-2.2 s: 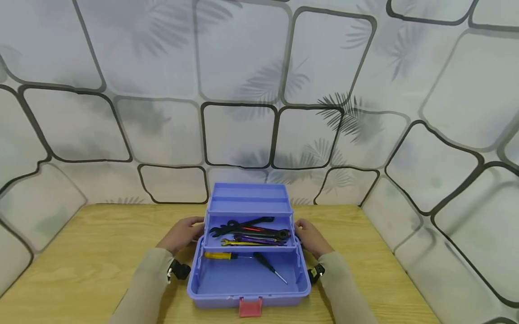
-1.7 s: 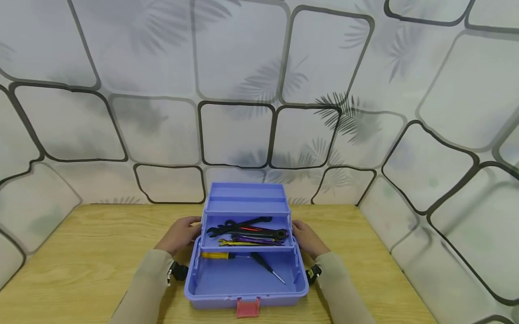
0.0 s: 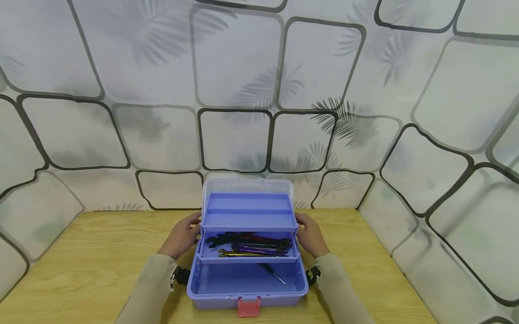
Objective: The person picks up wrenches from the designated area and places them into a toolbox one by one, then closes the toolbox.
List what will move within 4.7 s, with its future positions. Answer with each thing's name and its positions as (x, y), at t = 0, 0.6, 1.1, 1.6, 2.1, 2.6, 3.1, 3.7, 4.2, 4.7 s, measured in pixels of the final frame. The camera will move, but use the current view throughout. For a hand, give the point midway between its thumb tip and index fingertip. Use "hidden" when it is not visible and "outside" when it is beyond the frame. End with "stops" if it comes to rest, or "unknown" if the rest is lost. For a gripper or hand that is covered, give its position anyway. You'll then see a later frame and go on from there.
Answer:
purple toolbox with white lid and pink handle: (247, 250) (248, 249) (248, 247) (248, 244) (250, 247) (250, 244) (250, 244) (250, 243) (255, 237) (255, 232)
left hand: (206, 217) (205, 212) (205, 210) (202, 204) (203, 206) (200, 206) (201, 203) (208, 211) (216, 218) (219, 221)
right hand: (291, 218) (291, 214) (292, 211) (292, 207) (298, 206) (301, 204) (302, 206) (298, 211) (293, 217) (290, 226)

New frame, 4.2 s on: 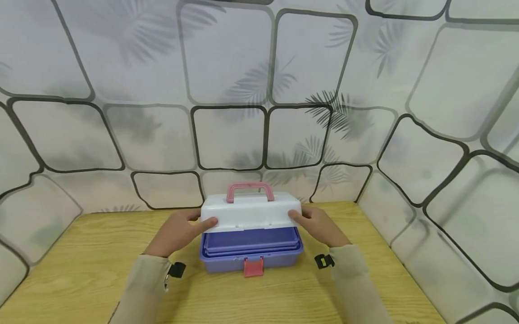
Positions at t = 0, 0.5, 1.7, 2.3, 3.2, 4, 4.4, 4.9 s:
left hand: (212, 215) (215, 217) (229, 223) (231, 233) stops
right hand: (289, 212) (287, 221) (286, 219) (257, 265) (253, 240) (250, 242) stops

